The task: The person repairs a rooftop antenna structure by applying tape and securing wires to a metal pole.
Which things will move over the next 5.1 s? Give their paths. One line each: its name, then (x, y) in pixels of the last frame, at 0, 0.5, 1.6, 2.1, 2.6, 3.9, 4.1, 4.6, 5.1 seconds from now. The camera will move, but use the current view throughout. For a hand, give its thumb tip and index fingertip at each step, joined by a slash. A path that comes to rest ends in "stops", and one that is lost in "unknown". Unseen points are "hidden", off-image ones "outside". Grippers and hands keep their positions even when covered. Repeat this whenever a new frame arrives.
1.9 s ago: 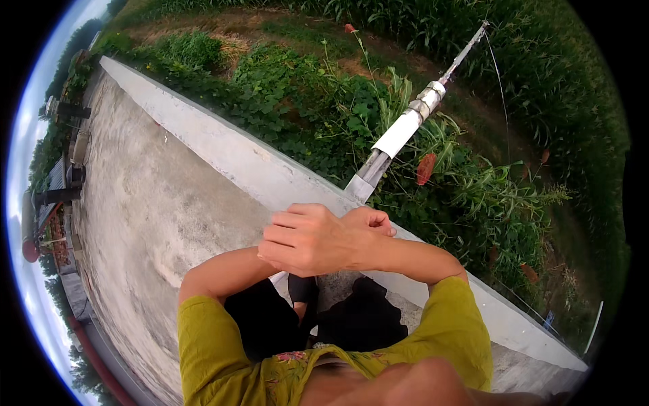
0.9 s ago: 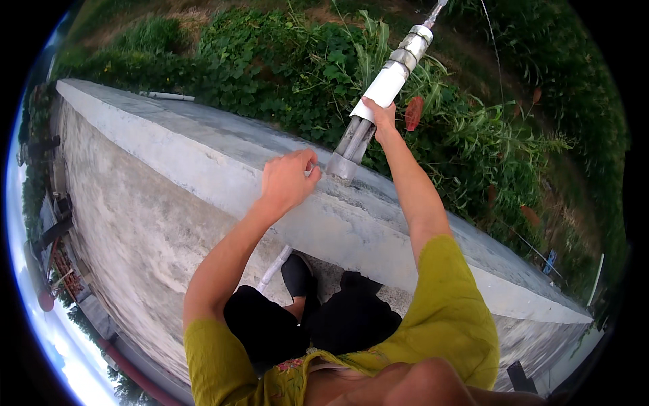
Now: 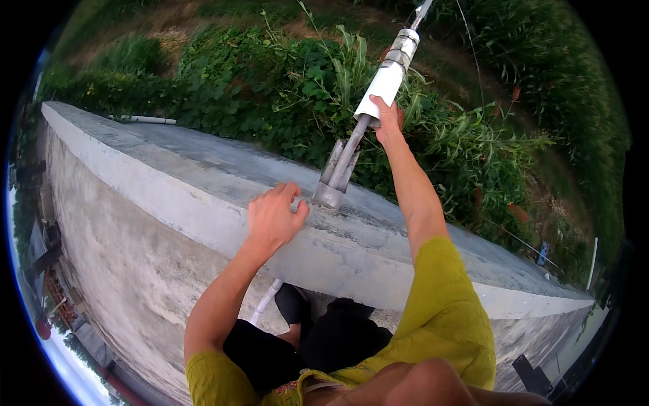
long bamboo pole with foil tape: (419, 18) (414, 22) (355, 138) (353, 142) (374, 128) (376, 128) (380, 121) (384, 130) (397, 119)
white PVC pipe bound with wire: (390, 73) (388, 77) (388, 66) (386, 63) (408, 52) (418, 60) (416, 60) (422, 69) (427, 70)
left hand: (299, 203)/(294, 196) (298, 202)/(295, 195) (298, 203)/(294, 196) (299, 204)/(294, 198) (299, 206)/(295, 196) (304, 208)/(301, 192) (317, 207)/(314, 185) (359, 164)/(349, 148) (353, 157)/(347, 144)
right hand: (370, 96)/(383, 94) (370, 112)/(370, 113) (364, 105)/(368, 105) (360, 105)/(368, 102) (382, 88)/(389, 87) (385, 98)/(397, 92) (383, 95)/(395, 90) (383, 96)/(395, 90) (359, 115)/(371, 116)

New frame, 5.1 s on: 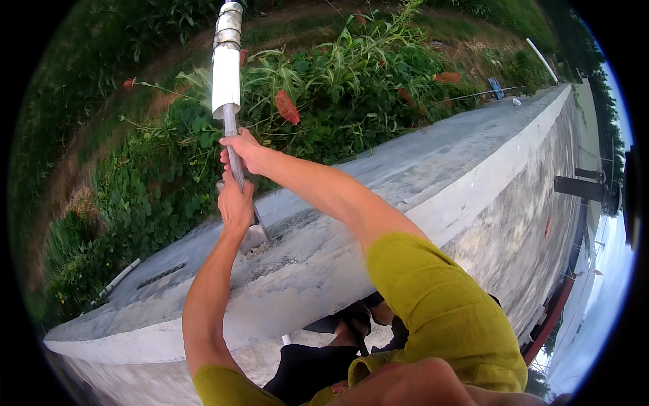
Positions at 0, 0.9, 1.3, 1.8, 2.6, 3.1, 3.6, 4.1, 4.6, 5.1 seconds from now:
long bamboo pole with foil tape: (231, 127) (227, 94) (226, 106) (221, 101) (220, 104) (220, 97) (225, 100) (227, 88) (223, 76) (223, 88)
white PVC pipe bound with wire: (226, 56) (223, 49) (219, 46) (210, 73) hidden hidden hidden hidden (208, 36) (209, 42)
left hand: (247, 183)/(234, 177) (250, 182)/(233, 167) (248, 177)/(235, 171) (250, 166)/(231, 160) (243, 162)/(230, 158) (253, 171)/(238, 169) (250, 164)/(239, 165) (249, 140)/(233, 139) (253, 178)/(240, 160) (250, 176)/(235, 157)
right hand: (223, 144)/(237, 132) (218, 108)/(223, 110) (220, 142)/(224, 140) (215, 118)/(221, 118) (214, 126)/(221, 123) (215, 114)/(222, 109) (218, 126)/(224, 124) (221, 106)/(227, 100) (222, 106)/(227, 98) (222, 131)/(228, 127)

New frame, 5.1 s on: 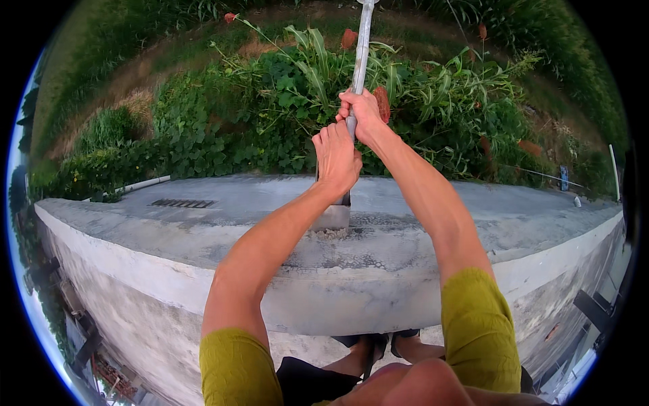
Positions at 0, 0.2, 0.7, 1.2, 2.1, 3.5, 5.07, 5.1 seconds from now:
long bamboo pole with foil tape: (362, 53) (360, 54) (381, 50) (361, 62) (370, 70) (496, 5) hidden hidden
white PVC pipe bound with wire: (368, 2) (369, 5) hidden hidden hidden hidden (550, 192) (551, 190)
left hand: (350, 153)/(345, 127) (353, 152)/(345, 133) (365, 154)/(354, 127) (354, 144)/(344, 124) (362, 115)/(352, 97) (251, 243)/(249, 218) (255, 374)/(251, 359) (252, 370)/(249, 356)
right hand: (340, 94)/(347, 94) (338, 97)/(347, 96) (357, 70)/(366, 72) (345, 81)/(351, 84) (366, 55)/(367, 58) (441, 40)/(399, 50) (383, 369)/(384, 344) (382, 370)/(382, 346)

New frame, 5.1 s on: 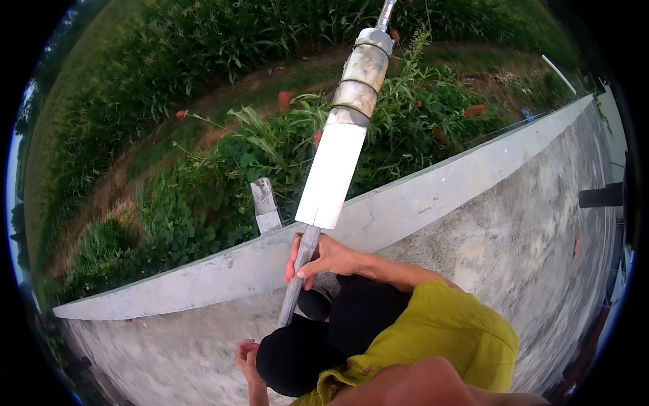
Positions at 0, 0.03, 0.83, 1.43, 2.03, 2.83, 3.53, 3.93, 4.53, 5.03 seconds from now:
long bamboo pole with foil tape: (386, 14) (387, 13) (404, 5) (341, 102) (303, 178) (366, 126) (323, 178) (322, 198) (314, 204) (304, 209)
white PVC pipe bound with wire: (346, 127) (345, 126) (333, 145) (215, 322) (193, 365) (149, 364) (99, 355) (113, 355) (147, 298) (161, 283)
left hand: (251, 343)/(247, 332) (245, 333)/(241, 323) (319, 208)/(321, 175) (214, 364)/(192, 339) (195, 382)/(178, 374) (164, 393)/(159, 402) (127, 358)/(119, 350) (154, 366)/(132, 357) (200, 337)/(175, 324) (219, 305)/(197, 294)
right hand: (299, 275)/(295, 259) (298, 276)/(294, 260) (363, 200)/(353, 192) (400, 12)/(391, 18) (412, 38)/(411, 35) (430, 40)/(431, 41) (328, 128)/(325, 117) (333, 155)/(327, 142) (318, 186)/(318, 173) (300, 191)/(309, 192)

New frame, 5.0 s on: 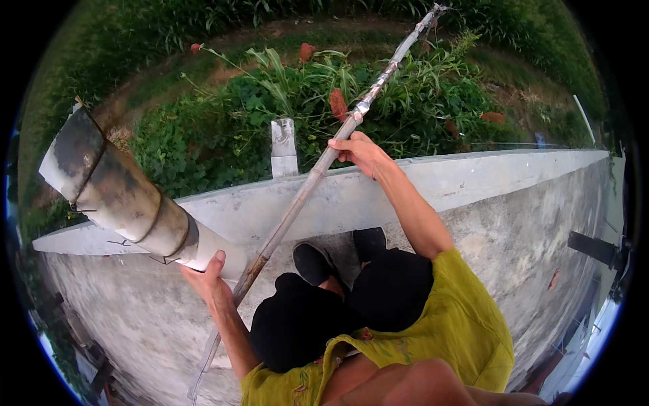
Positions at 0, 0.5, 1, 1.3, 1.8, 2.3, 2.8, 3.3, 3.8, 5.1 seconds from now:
long bamboo pole with foil tape: (327, 160) (321, 162) (342, 103) (307, 144) (303, 147) (294, 189) (317, 171) (331, 177) stops
white PVC pipe bound with wire: (150, 218) (182, 184) (270, 184) (286, 199) (288, 203) (316, 106) (322, 46) (307, 56) (304, 63) (299, 74)
left hand: (217, 253)/(191, 236) (235, 246)/(201, 225) (248, 243)/(220, 212) (251, 242)/(227, 214) (251, 241)/(228, 213) (267, 247)/(241, 206) (273, 253)/(267, 227) (280, 256)/(274, 232) stops
right hand: (329, 141)/(336, 144) (326, 141)/(334, 142) (320, 132)/(326, 134) (328, 127)/(317, 127) (312, 219)/(301, 168) (359, 82)/(349, 68) (326, 14)/(341, 15) (300, 28)/(323, 30) (297, 35)/(314, 40) (291, 55)/(323, 51)

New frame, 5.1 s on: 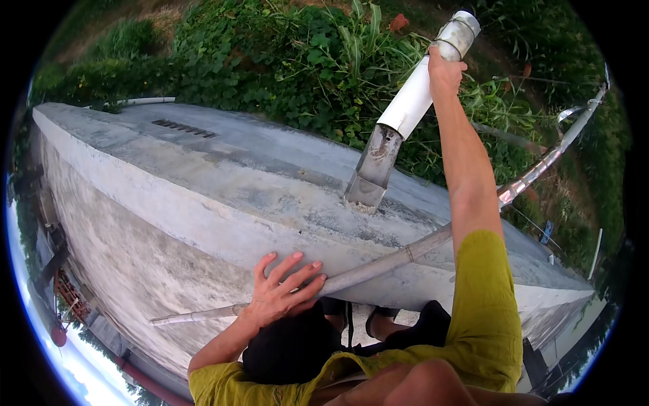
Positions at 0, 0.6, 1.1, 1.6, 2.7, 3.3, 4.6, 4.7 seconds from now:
long bamboo pole with foil tape: (410, 253) (411, 251) (412, 250) (410, 250) (409, 243) (439, 200) (394, 247) (385, 255)
white PVC pipe bound with wire: (426, 76) (420, 70) (408, 82) (405, 86) (403, 91) (423, 102) stops
left hand: (311, 298)/(321, 280) (310, 298)/(321, 280) (313, 295)/(321, 279) (312, 294)/(322, 277) (311, 293)/(320, 275) (309, 284)/(316, 269) (245, 289)/(237, 274) (254, 280)/(248, 264)
right hand: (429, 49)/(462, 68) (418, 45)/(456, 61) (402, 61)/(436, 73) (399, 66)/(433, 78) (417, 65)/(439, 62) (538, 150)/(543, 153) (460, 285)/(456, 284) (463, 295)/(458, 292)

